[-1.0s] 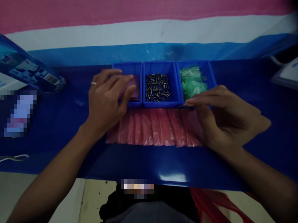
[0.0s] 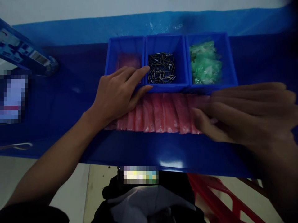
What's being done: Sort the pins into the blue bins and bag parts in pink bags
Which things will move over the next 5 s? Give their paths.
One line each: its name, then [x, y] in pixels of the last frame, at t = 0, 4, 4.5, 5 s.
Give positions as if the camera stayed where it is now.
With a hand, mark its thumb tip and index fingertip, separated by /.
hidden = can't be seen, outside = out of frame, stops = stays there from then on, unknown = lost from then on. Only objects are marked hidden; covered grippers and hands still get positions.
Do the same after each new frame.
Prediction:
pink zip bag of parts: [199, 111] hidden [176, 68] [156, 61]

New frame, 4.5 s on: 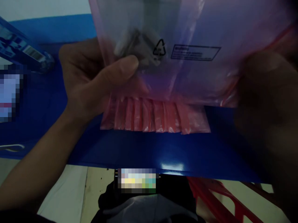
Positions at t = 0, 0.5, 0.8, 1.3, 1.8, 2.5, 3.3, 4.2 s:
pink zip bag of parts: hidden [157, 46] [119, 28] [126, 54] stops
left hand: [137, 65]/[140, 75] [136, 39]/[148, 54] [123, 41]/[91, 2] [123, 59]/[115, 22] [146, 81]/[144, 56] [151, 86]/[148, 64] [149, 87]/[152, 67] [145, 87]/[151, 68]

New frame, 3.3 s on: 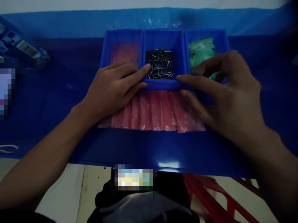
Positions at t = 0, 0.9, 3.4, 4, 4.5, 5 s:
pink zip bag of parts: [189, 113] [189, 113] hidden [174, 51] [158, 51] [123, 54]
right hand: [184, 91]/[181, 75] [187, 98]/[189, 95] unknown

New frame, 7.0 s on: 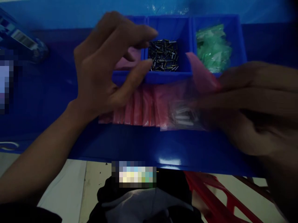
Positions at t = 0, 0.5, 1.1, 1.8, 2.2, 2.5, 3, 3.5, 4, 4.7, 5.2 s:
pink zip bag of parts: [189, 99] [189, 57] [168, 40] [116, 4] [118, 17] [154, 34] [174, 73] [171, 55] [177, 57] [181, 53] [186, 40]
pink zip bag of parts: [159, 107] [159, 107] [159, 107] [182, 96] [197, 96] stops
pink zip bag of parts: [148, 107] [148, 107] [148, 107] [167, 93] [171, 103] stops
row of overlapping pink bags: [123, 112] [123, 112] [123, 112] [135, 106] [141, 104] stops
left hand: [147, 66]/[155, 42] [159, 95]/[173, 29] [143, 52]/[146, 6] [120, 30]/outside [139, 56]/outside [155, 95]/[145, 70] unknown

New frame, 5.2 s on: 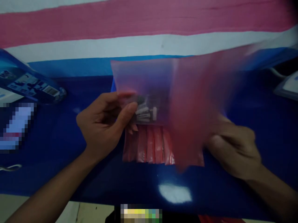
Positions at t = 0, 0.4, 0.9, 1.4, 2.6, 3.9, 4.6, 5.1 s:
pink zip bag of parts: [175, 99] [121, 80] [131, 89] [131, 92] stops
pink zip bag of parts: [193, 152] [193, 152] [193, 152] [186, 148] [179, 143] [156, 123] [170, 111] [181, 101]
left hand: [137, 107]/[138, 96] [120, 89]/[104, 65] [140, 114]/[147, 97] [144, 116]/[142, 91] unknown

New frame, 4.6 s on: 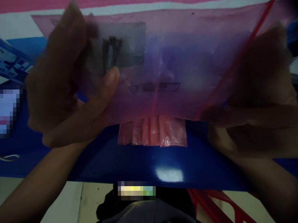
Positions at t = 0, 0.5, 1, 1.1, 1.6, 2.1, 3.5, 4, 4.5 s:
pink zip bag of parts: [164, 84] [178, 71] [153, 71] [126, 58] [121, 75] [124, 77] stops
pink zip bag of parts: [173, 133] [173, 133] [173, 133] [173, 133] [173, 133] [173, 133] [172, 126] [188, 128] [186, 84]

